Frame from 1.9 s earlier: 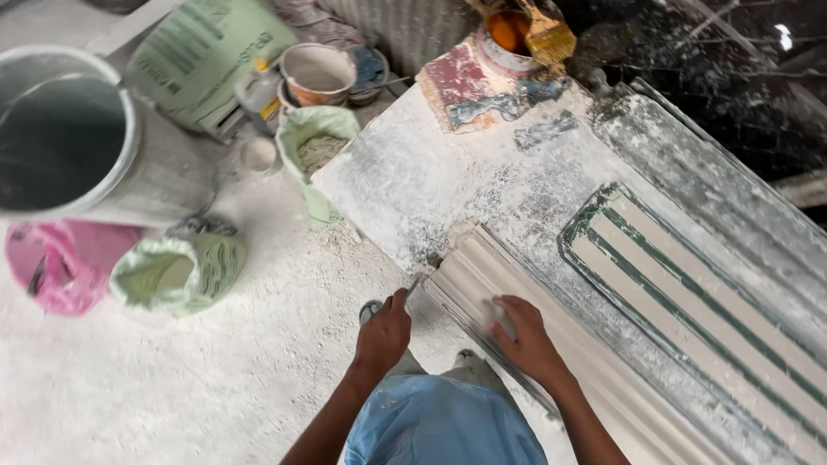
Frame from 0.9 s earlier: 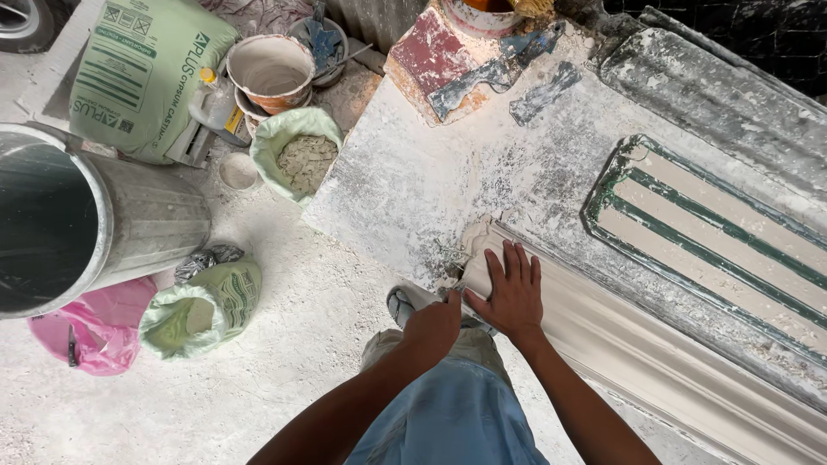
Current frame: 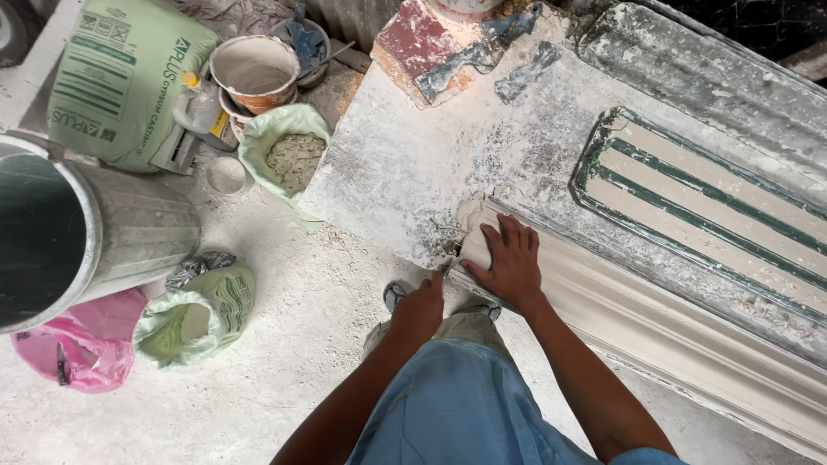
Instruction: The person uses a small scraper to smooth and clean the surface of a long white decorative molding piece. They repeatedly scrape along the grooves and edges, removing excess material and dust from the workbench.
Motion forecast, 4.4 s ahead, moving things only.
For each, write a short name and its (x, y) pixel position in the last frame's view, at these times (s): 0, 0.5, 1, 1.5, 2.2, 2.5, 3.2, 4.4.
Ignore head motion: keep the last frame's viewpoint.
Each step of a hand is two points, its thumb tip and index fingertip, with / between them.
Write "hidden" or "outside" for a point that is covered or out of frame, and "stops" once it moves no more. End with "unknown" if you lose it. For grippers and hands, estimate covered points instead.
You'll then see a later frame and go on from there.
small metal scraper: (441, 273) (452, 311) (472, 311) (480, 315) (468, 299) (463, 296) (477, 325) (470, 292)
left hand: (436, 301)/(432, 277) (463, 341)/(443, 316) (499, 340)/(474, 320) (499, 347)/(476, 321) (477, 318)/(455, 298) (477, 314)/(449, 293) (471, 352)/(464, 333) (449, 304)/(457, 301)
right hand: (465, 264)/(485, 227) (484, 285)/(491, 236) (479, 295)/(477, 243) (492, 283)/(479, 248) (494, 271)/(480, 245) (498, 271)/(484, 245) (519, 273)/(506, 248) (595, 339)/(644, 317)

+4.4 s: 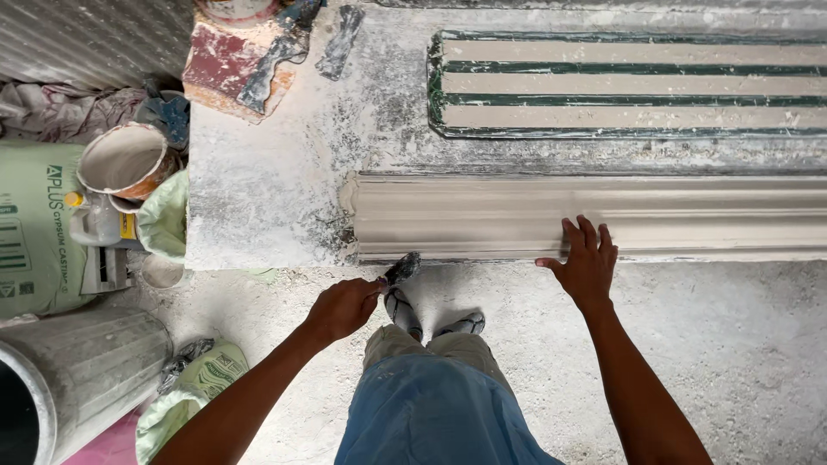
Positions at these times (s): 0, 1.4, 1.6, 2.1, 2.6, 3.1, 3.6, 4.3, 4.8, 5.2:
small metal scraper: (394, 274) (577, 272) (544, 271) (615, 272) (638, 271) (647, 267) (675, 266) (676, 272) (699, 272) (686, 267)
left hand: (378, 294)/(388, 288) (558, 294)/(565, 285) (532, 292)/(538, 284) (607, 295)/(610, 285) (626, 294)/(628, 286) (632, 288)/(633, 278) (655, 288)/(657, 279) (667, 297)/(672, 284) (692, 299)/(693, 289) (679, 291)/(678, 280)
right hand: (534, 263)/(568, 221) (633, 259)/(679, 234) (655, 269)/(694, 250) (669, 284)/(703, 257) (689, 293)/(701, 275) (689, 296)/(676, 283) (749, 280)/(739, 267) (751, 288)/(738, 279) stops

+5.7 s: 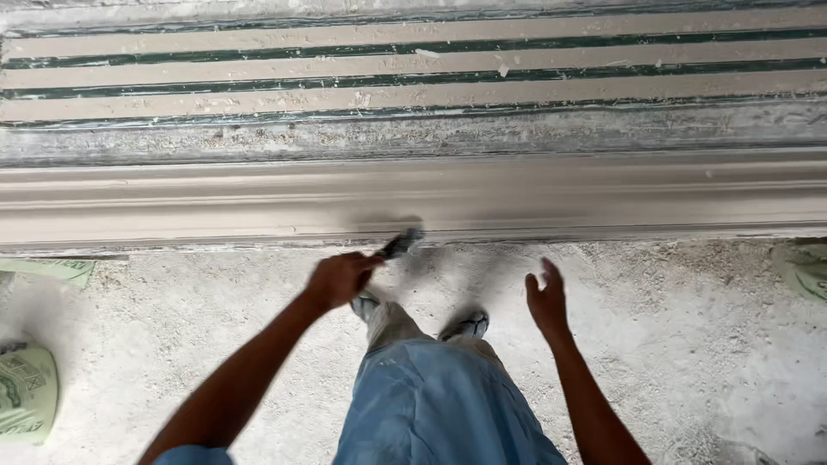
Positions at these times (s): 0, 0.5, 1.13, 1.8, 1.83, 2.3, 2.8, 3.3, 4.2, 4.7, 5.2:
small metal scraper: (394, 248) (436, 252) (452, 256) (562, 249) (564, 248) (584, 246) (585, 261) (606, 262) (659, 255) (714, 258) (757, 258)
left hand: (365, 273)/(376, 262) (403, 276)/(414, 269) (441, 280)/(451, 271) (539, 272)/(546, 263) (535, 271)/(543, 262) (557, 270)/(564, 260) (574, 287)/(580, 272) (595, 291)/(601, 278) (662, 276)/(661, 269) (702, 280)/(699, 275) (740, 281)/(744, 271)
right hand: (526, 272)/(543, 252) (570, 248)/(614, 226) (602, 257)/(614, 233) (594, 259)/(600, 234) (598, 262)/(606, 236) (642, 268)/(654, 246) (688, 265)/(719, 240) (717, 273)/(736, 245) (804, 258)/(820, 228) (811, 250)/(812, 235) (816, 252)/(819, 239)

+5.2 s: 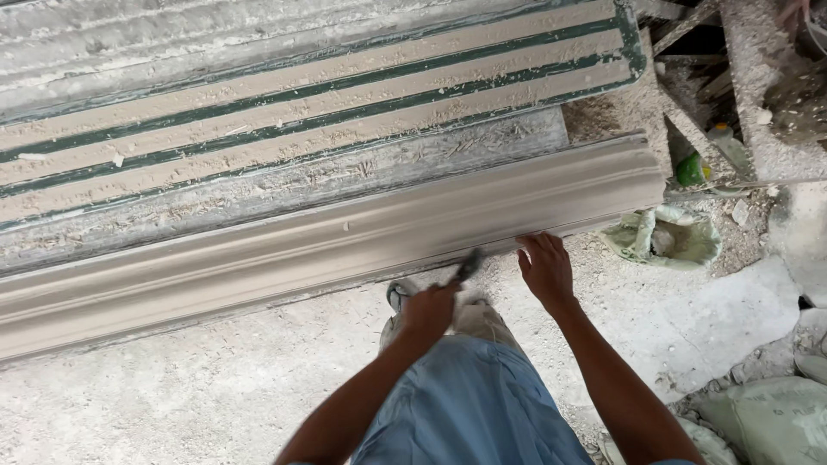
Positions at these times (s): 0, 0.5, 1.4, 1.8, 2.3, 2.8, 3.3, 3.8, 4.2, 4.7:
small metal scraper: (463, 271) (501, 258) (557, 243) (582, 234) (573, 233) (579, 229) (591, 229) (574, 243) (463, 307) (310, 416)
left hand: (447, 298)/(455, 286) (483, 284)/(488, 275) (538, 265)/(544, 257) (563, 258)/(567, 250) (556, 256)/(561, 249) (569, 257)/(573, 243) (591, 249)/(589, 241) (574, 265)/(579, 253) (467, 327)/(452, 299) (332, 425)/(314, 423)
right hand: (519, 253)/(520, 240) (538, 251)/(531, 231) (578, 237)/(583, 215) (584, 241)/(581, 216) (602, 244)/(592, 232) (612, 244)/(597, 239) (624, 251)/(612, 244) (609, 261)/(601, 273) (539, 269)/(541, 275) (383, 326)/(383, 314)

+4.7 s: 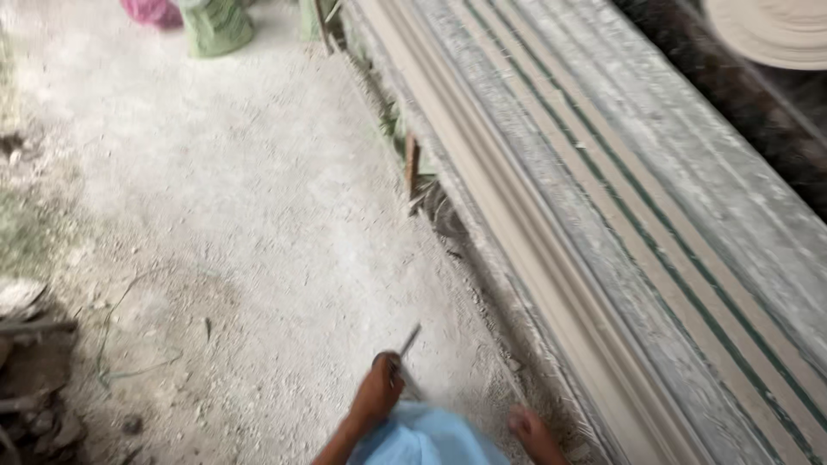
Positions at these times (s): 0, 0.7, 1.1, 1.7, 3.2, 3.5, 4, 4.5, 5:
small metal scraper: (403, 349) (353, 229) (310, 169) (344, 35) outside outside (334, 3) outside outside
left hand: (398, 372)/(397, 354) (351, 232)/(358, 251) (312, 164)/(322, 177) (345, 36)/(343, 56) (321, 4)/outside (320, 2)/outside (320, 4)/(329, 5) (330, 3)/(335, 4) outside
right hand: (501, 403)/(500, 396) (404, 240)/(404, 249) (384, 141)/(381, 139) (333, 48)/(348, 31) outside outside outside outside outside

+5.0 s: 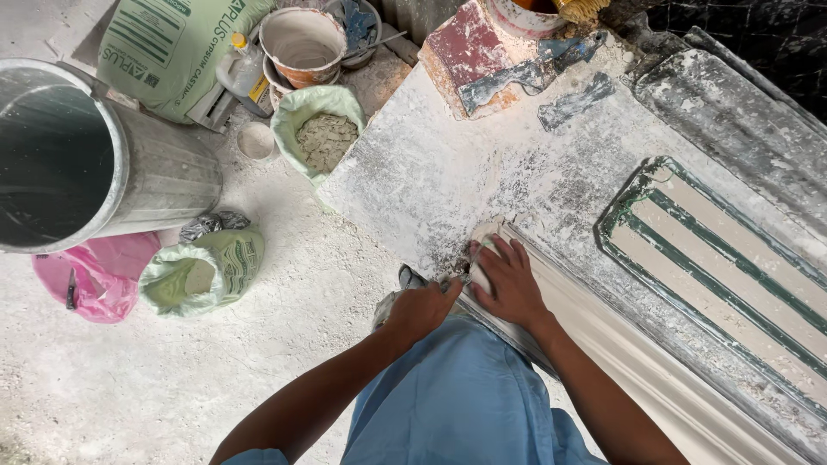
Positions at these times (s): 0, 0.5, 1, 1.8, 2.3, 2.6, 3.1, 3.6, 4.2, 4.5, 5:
small metal scraper: (452, 282) (455, 282) (458, 279) (455, 280) (459, 276) (460, 270) (458, 280) (459, 278) (427, 281) (412, 274) (430, 273)
left hand: (443, 301)/(451, 281) (447, 302)/(450, 292) (448, 298)/(452, 288) (448, 299)/(451, 289) (456, 292)/(458, 282) (453, 289)/(458, 276) (450, 301)/(452, 282) (455, 298)/(457, 287) (433, 282)/(425, 274) (419, 277)/(411, 267) (439, 294)/(444, 272)
right hand: (474, 285)/(475, 249) (465, 289)/(467, 254) (468, 283)/(470, 253) (467, 284)/(465, 261) (471, 276)/(470, 249) (470, 275)/(472, 245) (473, 279)/(484, 247) (470, 279)/(487, 238) (465, 283)/(471, 251) (457, 277)/(463, 267) (498, 275)/(481, 282)

